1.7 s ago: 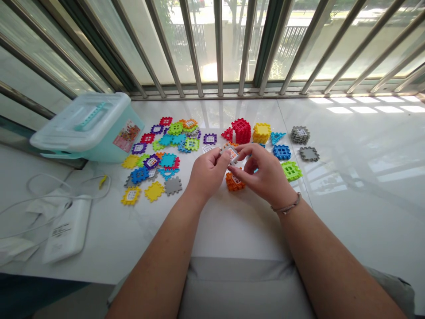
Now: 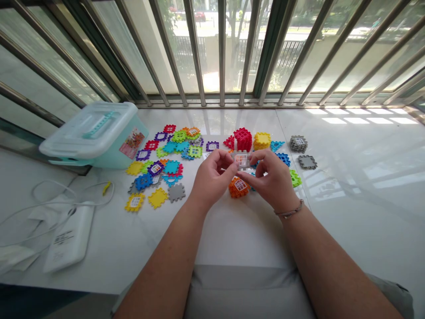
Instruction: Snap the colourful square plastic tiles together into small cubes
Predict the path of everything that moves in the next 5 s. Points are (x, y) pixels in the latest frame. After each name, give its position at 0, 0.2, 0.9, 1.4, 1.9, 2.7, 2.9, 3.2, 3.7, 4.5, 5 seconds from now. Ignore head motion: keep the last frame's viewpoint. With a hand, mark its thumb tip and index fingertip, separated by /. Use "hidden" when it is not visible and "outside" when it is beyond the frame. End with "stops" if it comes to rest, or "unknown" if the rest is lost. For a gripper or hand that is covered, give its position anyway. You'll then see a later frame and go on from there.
grey tile with white window: (242, 160) (237, 161) (241, 161) (235, 168) (240, 164) (304, 136) (304, 135) (302, 137) stops
purple tile with white window: (212, 146) (212, 146) (212, 146) (212, 146) (212, 146) (212, 146) (212, 146) (212, 146) (212, 146) (212, 146) (206, 154)
left hand: (241, 165)/(230, 164) (235, 161)/(228, 154) (238, 161)/(235, 153) (232, 157)/(233, 155) (238, 159)/(232, 151) (219, 149)/(219, 156) (219, 151)/(219, 158) (222, 156)/(220, 162) (217, 168)/(216, 156) (218, 165)/(216, 157) (211, 167)/(208, 164)
right hand: (236, 171)/(251, 168) (234, 175)/(248, 168) (242, 165)/(246, 158) (233, 180)/(237, 172) (237, 176)/(238, 163) (297, 141)/(315, 135) (297, 141)/(314, 135) (293, 143)/(310, 135) (314, 126)/(317, 126) (297, 139)/(297, 142) (287, 141)/(289, 143)

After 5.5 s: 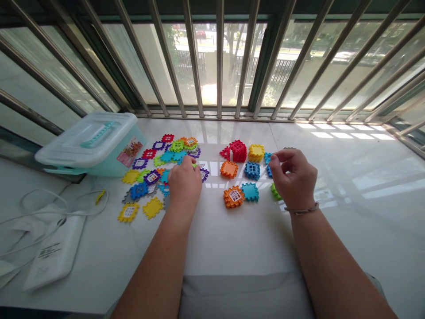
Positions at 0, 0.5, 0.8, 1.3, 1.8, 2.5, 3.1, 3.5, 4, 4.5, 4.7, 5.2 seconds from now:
purple tile with white window: (203, 175) (203, 174) (203, 176) (203, 177) (218, 164) (230, 178) (236, 169) (234, 170) (233, 171) (235, 173) (234, 174) (239, 170)
left hand: (198, 168)/(196, 163) (207, 179)/(202, 172) (206, 179)/(202, 175) (206, 179)/(202, 174) (212, 160)/(211, 157) (230, 180)/(226, 166) (230, 167)/(227, 165) (233, 173)/(227, 155) (238, 176)/(234, 167) (235, 169)/(232, 170) (234, 170)/(230, 168) (231, 166)/(229, 165)
right hand: (273, 158)/(275, 159) (270, 159)/(271, 160) (274, 157)/(276, 158) (276, 157)/(278, 157) (263, 162)/(265, 163) (233, 189)/(238, 178) (244, 175)/(241, 171) (248, 172)/(240, 169) (238, 180)/(237, 166) (237, 183)/(237, 181) (230, 189)/(234, 179) (240, 179)/(243, 176)

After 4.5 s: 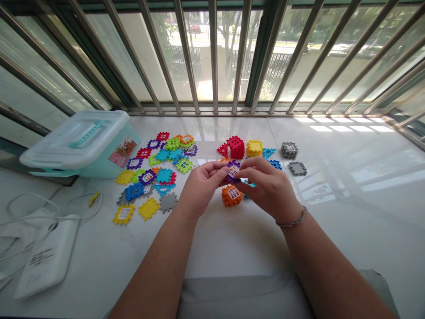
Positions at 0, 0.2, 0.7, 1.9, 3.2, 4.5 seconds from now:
purple tile with white window: (233, 170) (232, 171) (238, 167) (300, 159) hidden hidden
left hand: (232, 166)/(230, 167) (231, 167)/(227, 166) (229, 163)/(226, 162) (217, 161)/(215, 165) (156, 164)/(134, 168) (186, 174)/(180, 169)
right hand: (235, 180)/(235, 179) (229, 187)/(232, 176) (238, 176)/(241, 173) (293, 163)/(305, 159) (291, 154)/(297, 170) (281, 158)/(288, 176)

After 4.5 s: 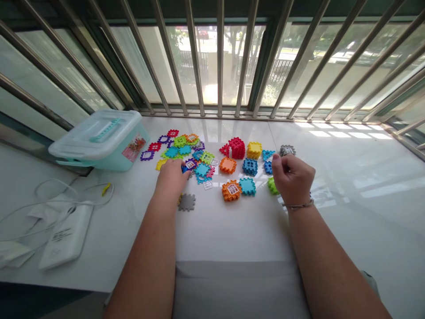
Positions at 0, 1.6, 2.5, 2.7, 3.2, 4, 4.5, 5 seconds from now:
purple tile with white window: (147, 155) hidden hidden hidden (234, 165) (232, 170) (236, 173) (242, 169)
blue lattice tile: hidden hidden (160, 153) (169, 147) (223, 159) (223, 161) (227, 164) (229, 163)
red square tile: (155, 147) hidden hidden (176, 167) stops
right hand: (276, 157)/(282, 174) (275, 155)/(280, 173) (272, 157)/(277, 173) (270, 157)/(277, 174) (240, 179)/(246, 163) (231, 186)/(233, 175) (229, 186)/(235, 169) (234, 180)/(240, 163)

